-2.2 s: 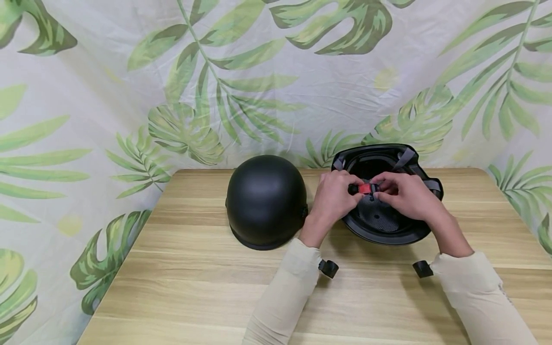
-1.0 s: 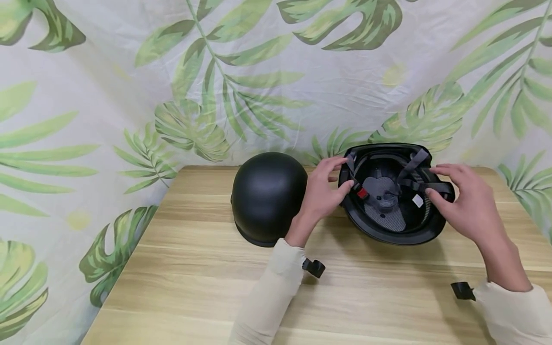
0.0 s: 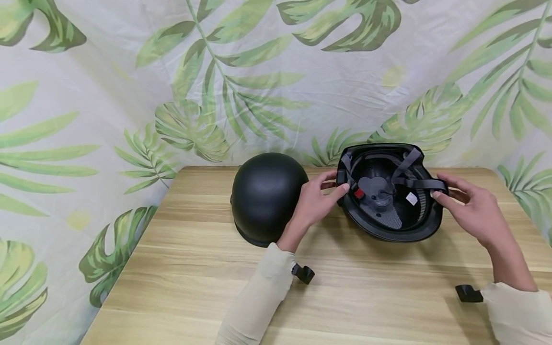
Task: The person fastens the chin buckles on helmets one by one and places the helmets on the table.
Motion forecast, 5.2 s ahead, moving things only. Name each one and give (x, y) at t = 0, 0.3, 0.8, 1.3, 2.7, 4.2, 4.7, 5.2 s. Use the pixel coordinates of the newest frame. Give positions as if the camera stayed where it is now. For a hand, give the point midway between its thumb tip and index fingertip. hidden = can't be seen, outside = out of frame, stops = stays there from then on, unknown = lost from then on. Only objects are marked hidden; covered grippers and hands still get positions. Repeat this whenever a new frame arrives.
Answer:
black helmet with chin strap: (390, 192) (385, 191) (383, 190) (376, 190) (366, 191) (363, 194) stops
right hand: (422, 184) (417, 187) (413, 193) (406, 198) (392, 206) (385, 212) (387, 180) (369, 168)

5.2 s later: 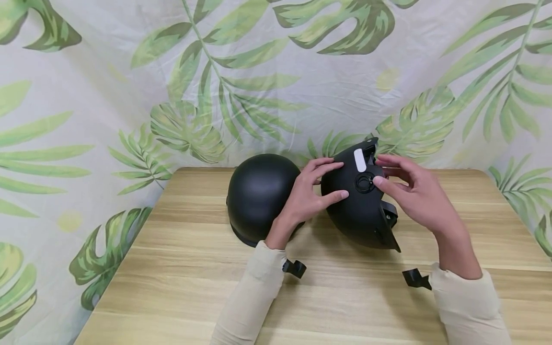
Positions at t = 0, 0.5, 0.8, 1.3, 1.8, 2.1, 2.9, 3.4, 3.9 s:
black helmet with chin strap: (358, 196) (357, 195) (357, 196) (360, 193) (363, 189) (363, 190) (372, 190) (376, 192) (376, 193)
left hand: (334, 178) (333, 178) (333, 178) (329, 175) (321, 171) (322, 170) (324, 173) stops
right hand: (364, 169) (359, 174) (361, 175) (368, 171) (383, 164) (389, 164) (402, 162) (406, 165) (405, 169)

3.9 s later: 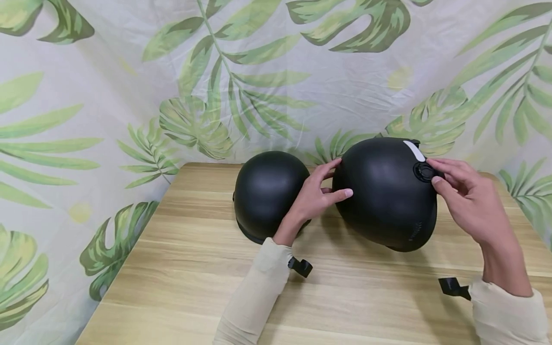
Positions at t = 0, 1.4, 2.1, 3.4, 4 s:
black helmet with chin strap: (386, 194) (380, 193) (379, 196) (375, 203) (377, 206)
left hand: (334, 175) (335, 177) (336, 178) (342, 182) (345, 186)
right hand: (416, 170) (413, 175) (404, 172) (398, 181) (399, 187)

